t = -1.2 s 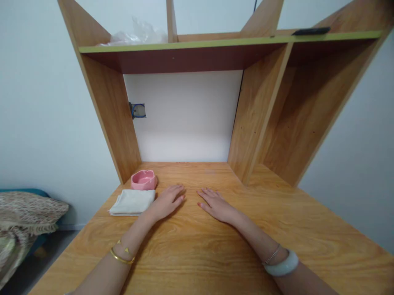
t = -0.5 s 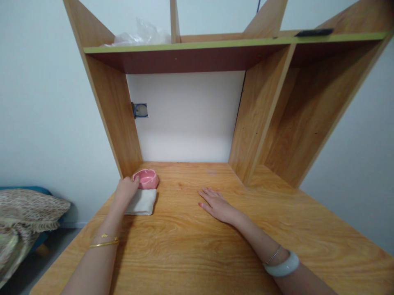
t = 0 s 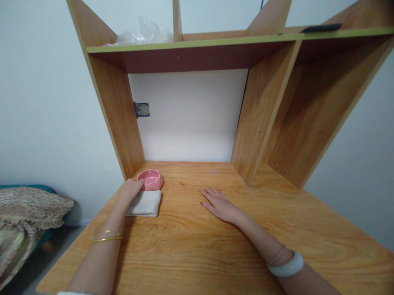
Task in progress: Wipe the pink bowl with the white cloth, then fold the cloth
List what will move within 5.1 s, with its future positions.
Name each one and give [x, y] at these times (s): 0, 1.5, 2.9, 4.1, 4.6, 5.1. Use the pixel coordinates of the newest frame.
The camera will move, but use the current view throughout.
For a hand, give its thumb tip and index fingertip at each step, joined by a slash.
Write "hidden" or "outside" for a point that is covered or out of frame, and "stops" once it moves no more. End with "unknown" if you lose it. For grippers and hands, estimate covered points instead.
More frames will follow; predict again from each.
pink bowl: [150, 179] [179, 187] hidden [186, 198] [184, 200] [188, 197]
white cloth: [145, 203] [212, 194] [210, 192] [205, 180] [206, 193] [212, 196]
left hand: [142, 181]/[140, 189] [168, 186]/[170, 195] unknown
right hand: [201, 203]/[201, 192] [222, 185]/[220, 183] [216, 186]/[214, 186] [209, 184]/[206, 183] [197, 192]/[200, 190] [200, 199]/[201, 178]

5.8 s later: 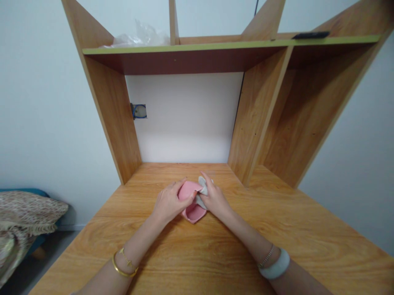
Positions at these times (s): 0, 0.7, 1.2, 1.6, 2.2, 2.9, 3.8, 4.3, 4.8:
pink bowl: [191, 200] [193, 182] [192, 190] [191, 191] [189, 190] [192, 198] [195, 184] [191, 199] [196, 181]
white cloth: [203, 192] [205, 193] [206, 194] [205, 196] [202, 194] [206, 192] [205, 201] [204, 196] [206, 194]
left hand: [191, 196]/[187, 180] [199, 202]/[187, 182] [192, 204]/[184, 180] [190, 200]/[182, 180] [189, 196]/[179, 178] [192, 207]/[188, 178] [199, 201]/[188, 179] [190, 203]/[185, 179] [198, 199]/[179, 172]

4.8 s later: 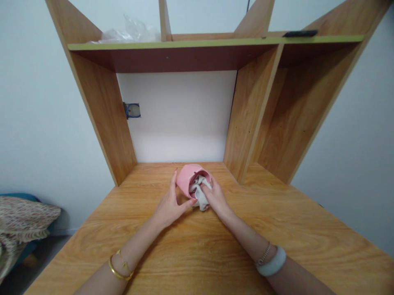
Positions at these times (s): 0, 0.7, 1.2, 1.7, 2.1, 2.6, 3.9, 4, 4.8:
pink bowl: [191, 180] [189, 192] [186, 195] [188, 181] [191, 191] [187, 199] [179, 187] [175, 184] [181, 180]
white cloth: [201, 193] [202, 203] [200, 202] [197, 202] [203, 207] [200, 204] [200, 190] [201, 193] [187, 212]
left hand: [192, 199]/[174, 172] [188, 203]/[183, 176] [184, 196]/[179, 173] [192, 197]/[176, 174] [191, 206]/[183, 176] [185, 204]/[183, 178] [174, 187]/[171, 174] [169, 182]/[166, 173] [176, 182]/[169, 171]
right hand: [202, 185]/[202, 174] [198, 188]/[210, 168] [199, 192]/[202, 170] [194, 187]/[196, 178] [197, 189]/[210, 170] [196, 193]/[197, 170] [205, 183]/[214, 169] [207, 185]/[213, 173] [199, 180]/[195, 177]

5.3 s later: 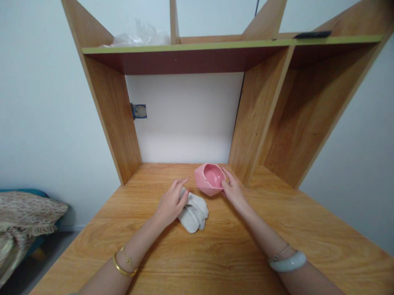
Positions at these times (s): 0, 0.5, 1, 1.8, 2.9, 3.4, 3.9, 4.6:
pink bowl: [210, 179] [233, 183] stops
white cloth: [193, 212] [192, 210] [190, 209] [192, 207] [194, 204] [189, 196] [186, 201] [186, 200]
left hand: [187, 193]/[189, 179] [175, 191]/[183, 188] [173, 192]/[176, 190] [166, 193]/[165, 191] [160, 197]/[162, 194] [159, 185]/[160, 187] [153, 187]/[150, 193] [153, 183]/[152, 187]
right hand: [222, 182]/[219, 168] [244, 181]/[242, 173] [242, 177]/[242, 172] [206, 197]/[207, 196] [215, 195]/[210, 195] [216, 191]/[212, 191] [214, 198]/[213, 188] [214, 195]/[213, 194]

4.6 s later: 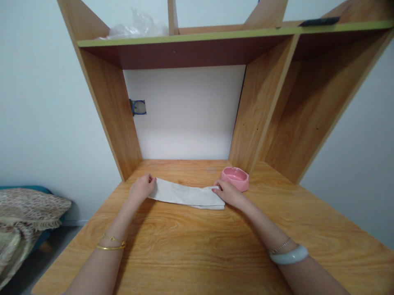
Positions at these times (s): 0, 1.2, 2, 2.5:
white cloth: [187, 195] [209, 196] [190, 196] [203, 201]
left hand: [154, 179]/[153, 183] [177, 186]/[177, 192] [175, 184]/[172, 192] [178, 188]/[175, 191]
right hand: [214, 190]/[214, 189] [231, 181]/[225, 171] [189, 178]/[186, 174] [216, 200]/[212, 188]

